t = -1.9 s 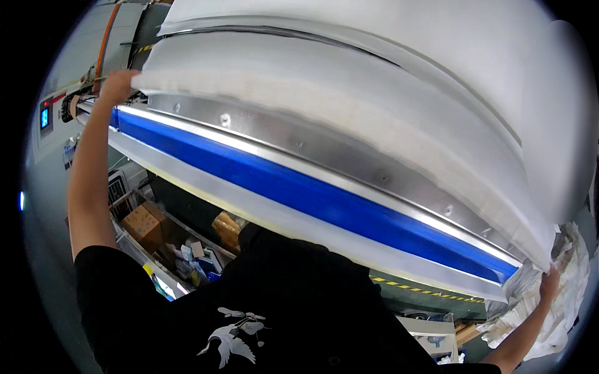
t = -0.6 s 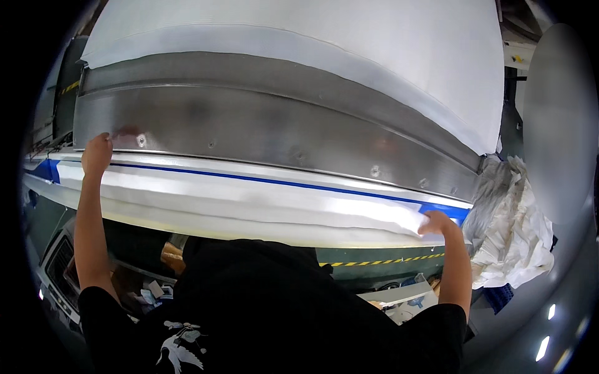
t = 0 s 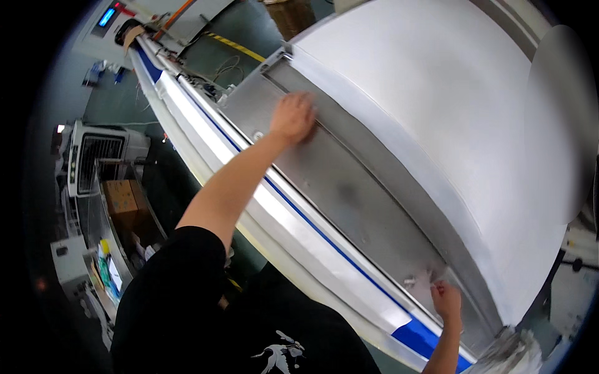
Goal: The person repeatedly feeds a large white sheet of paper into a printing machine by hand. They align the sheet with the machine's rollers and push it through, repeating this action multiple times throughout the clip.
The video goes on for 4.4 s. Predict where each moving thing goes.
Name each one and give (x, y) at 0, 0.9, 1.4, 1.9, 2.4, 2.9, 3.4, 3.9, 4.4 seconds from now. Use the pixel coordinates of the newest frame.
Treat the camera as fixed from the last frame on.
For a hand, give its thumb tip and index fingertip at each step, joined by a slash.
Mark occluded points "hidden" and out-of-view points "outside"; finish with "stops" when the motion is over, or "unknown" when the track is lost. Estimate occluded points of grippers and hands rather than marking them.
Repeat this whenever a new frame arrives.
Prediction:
folded white paper stack: hidden hidden hidden (385, 138) (401, 169) (390, 177) (395, 209) (390, 211) (365, 238)
left hand: (314, 110)/(310, 95) (321, 120)/(320, 102) (314, 104)/(312, 85) (307, 66)/(311, 51) (296, 79)/(300, 66) (287, 72)/(299, 67) (265, 51)/(271, 50) (263, 53)/(271, 52) (209, 84)/(218, 86)
right hand: (434, 290)/(437, 289) (329, 54)/(336, 56) (332, 54)/(337, 55) (334, 53)/(339, 54) (328, 56)/(333, 58) (481, 234)/(477, 241) (507, 314)/(507, 314) (508, 333)/(512, 324) (490, 370)/(493, 362)

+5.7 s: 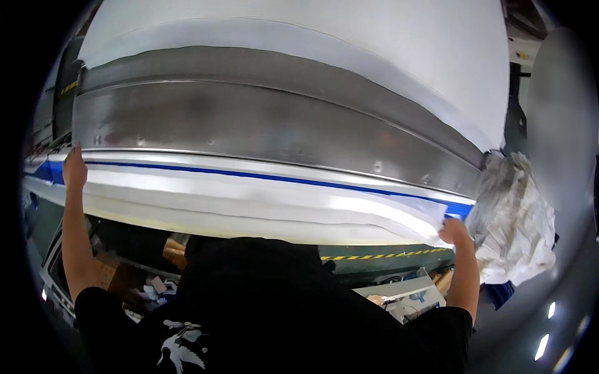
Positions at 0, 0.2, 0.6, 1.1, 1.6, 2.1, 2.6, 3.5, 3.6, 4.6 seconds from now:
folded white paper stack: (257, 199) (251, 196) (207, 183) (207, 183) (207, 183) (207, 183) (207, 183) hidden hidden hidden
folded white paper stack: hidden hidden hidden hidden hidden hidden (163, 38) (273, 53) (289, 60) (274, 66)
left hand: (75, 162)/(76, 146) (83, 143)/(86, 124) (91, 133)/(89, 114) (122, 77)/(114, 68) (123, 78)/(114, 68) (122, 78)/(112, 67) (99, 55)/(94, 45) (89, 67)/(95, 58) (85, 70)/(88, 64) (51, 105)/(58, 96)
right hand: (442, 230)/(443, 227) (421, 228)/(424, 217) (416, 213)/(423, 210) (256, 69)/(266, 69) (105, 30)/(113, 25) (108, 25)/(116, 22) (108, 25)/(115, 21) (450, 99)/(447, 113) (464, 110)/(462, 122) (506, 194)/(506, 185)

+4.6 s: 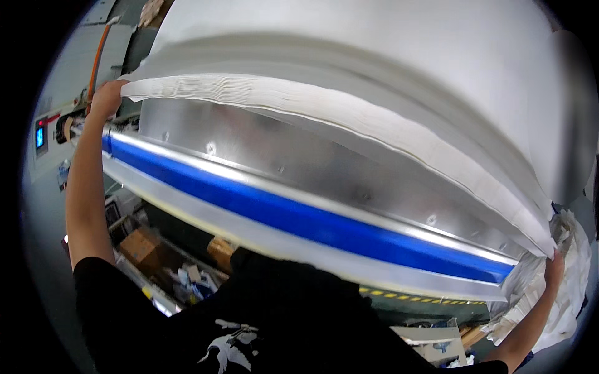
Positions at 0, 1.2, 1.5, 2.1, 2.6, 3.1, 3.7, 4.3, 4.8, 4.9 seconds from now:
folded white paper stack: (346, 114) (309, 221) (323, 222) (289, 212) (246, 208) (246, 208) (246, 208) (246, 208) hidden hidden
left hand: (116, 94)/(125, 88) (156, 137)/(158, 130) (271, 155)/(274, 145) (404, 252)/(396, 244) (260, 113)/(263, 106) (200, 83)/(193, 74) (203, 86)/(194, 76) (169, 62)/(159, 50) (169, 61)/(163, 54) (169, 65)/(164, 56)
right hand: (550, 257)/(552, 247) (493, 294)/(496, 291) (481, 284)/(484, 278) (443, 285)/(445, 276) (434, 262)/(440, 264) (355, 147)/(363, 146) (175, 36)/(183, 32) (179, 32)/(186, 29) (178, 33)/(186, 29) (175, 38)/(182, 35)

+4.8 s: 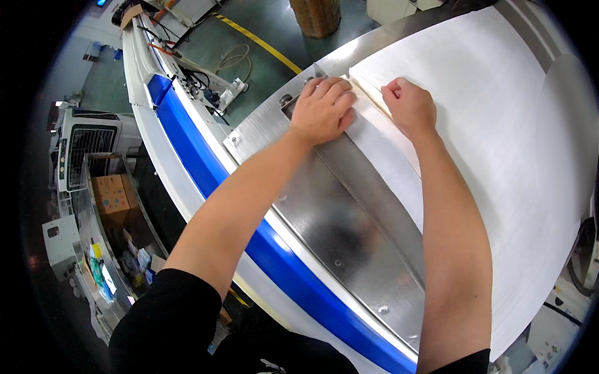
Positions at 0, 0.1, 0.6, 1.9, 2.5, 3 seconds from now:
folded white paper stack: (402, 168) (405, 186) (432, 238) (469, 300) (346, 338) (294, 279)
left hand: (348, 109)/(352, 95) (344, 113)/(352, 99) (322, 105)/(343, 94) (276, 54)/(288, 55) (192, 181)/(195, 177) (213, 148)/(212, 142)
right hand: (384, 91)/(390, 94) (384, 100)/(388, 102) (480, 298)/(474, 303) outside outside outside

